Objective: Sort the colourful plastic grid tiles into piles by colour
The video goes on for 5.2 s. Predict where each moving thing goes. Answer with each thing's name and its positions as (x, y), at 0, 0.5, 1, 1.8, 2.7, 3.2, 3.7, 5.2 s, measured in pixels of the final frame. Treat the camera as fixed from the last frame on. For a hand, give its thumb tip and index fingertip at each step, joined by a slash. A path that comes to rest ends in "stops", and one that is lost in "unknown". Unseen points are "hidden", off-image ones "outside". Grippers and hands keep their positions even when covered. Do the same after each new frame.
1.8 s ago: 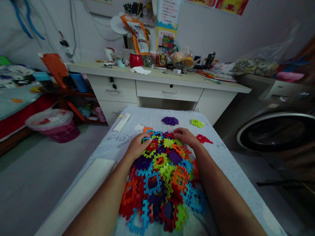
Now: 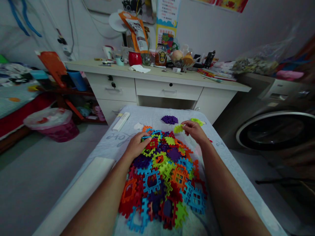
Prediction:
lime green gear tile: (178, 129) (190, 122) (198, 121) (203, 123) (203, 124) (203, 124) (203, 124) hidden
lime green gear tile: (170, 140) (170, 140) (170, 140) (170, 140) (170, 141) (171, 142) (176, 133) hidden
right hand: (182, 127)/(181, 126) (195, 122)/(194, 120) (202, 122)/(204, 121) (204, 123)/(209, 123) (172, 143)/(169, 138) (172, 138)/(172, 138) (179, 131)/(180, 131) (177, 138)/(175, 133)

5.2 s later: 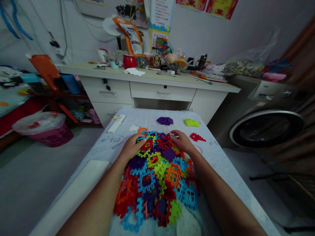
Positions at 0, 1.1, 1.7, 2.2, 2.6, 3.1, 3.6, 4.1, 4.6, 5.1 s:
small red plastic tile: (168, 136) (181, 134) (204, 138) hidden hidden hidden hidden hidden hidden hidden
orange square grid tile: hidden (177, 145) (177, 145) (177, 145) (175, 145) (178, 146) (189, 147) (207, 157) (207, 159) (214, 165)
right hand: (171, 138)/(170, 133) (182, 135)/(181, 135) (204, 140)/(205, 138) (190, 143)/(189, 140) (176, 146)/(175, 140) (178, 148)/(178, 143) (190, 146)/(192, 144) (210, 157)/(206, 152) (209, 157)/(204, 151) (181, 168)/(178, 156)

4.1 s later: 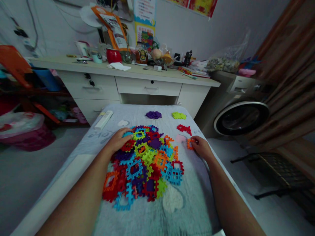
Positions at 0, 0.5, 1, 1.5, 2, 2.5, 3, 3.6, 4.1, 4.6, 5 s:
orange square grid tile: (168, 140) (168, 140) (168, 140) (168, 140) (168, 140) (168, 140) (171, 141) (175, 142) (183, 140) (192, 143) (193, 144)
left hand: (133, 135)/(133, 132) (130, 133)/(130, 130) (130, 133)/(129, 132) (131, 140)/(128, 133) (133, 153)/(128, 142) stops
right hand: (193, 143)/(190, 140) (192, 143)/(188, 139) (167, 154)/(165, 144) (171, 150)/(167, 142) (173, 146)/(168, 140) (174, 143)/(170, 139) (173, 143)/(173, 137) (175, 143)/(175, 135) (185, 138)/(184, 136) (195, 143)/(193, 141) (197, 146)/(193, 145)

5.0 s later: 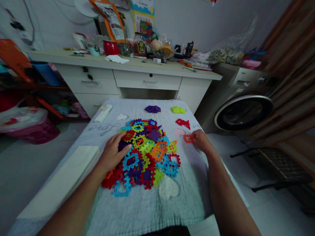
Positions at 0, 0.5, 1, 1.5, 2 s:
orange square grid tile: (172, 146) (173, 145) (185, 137) (192, 135) (196, 136)
right hand: (195, 139)/(191, 138) (178, 144)/(172, 142) (189, 135)/(185, 132) (199, 134)/(194, 130) (180, 141)/(176, 138)

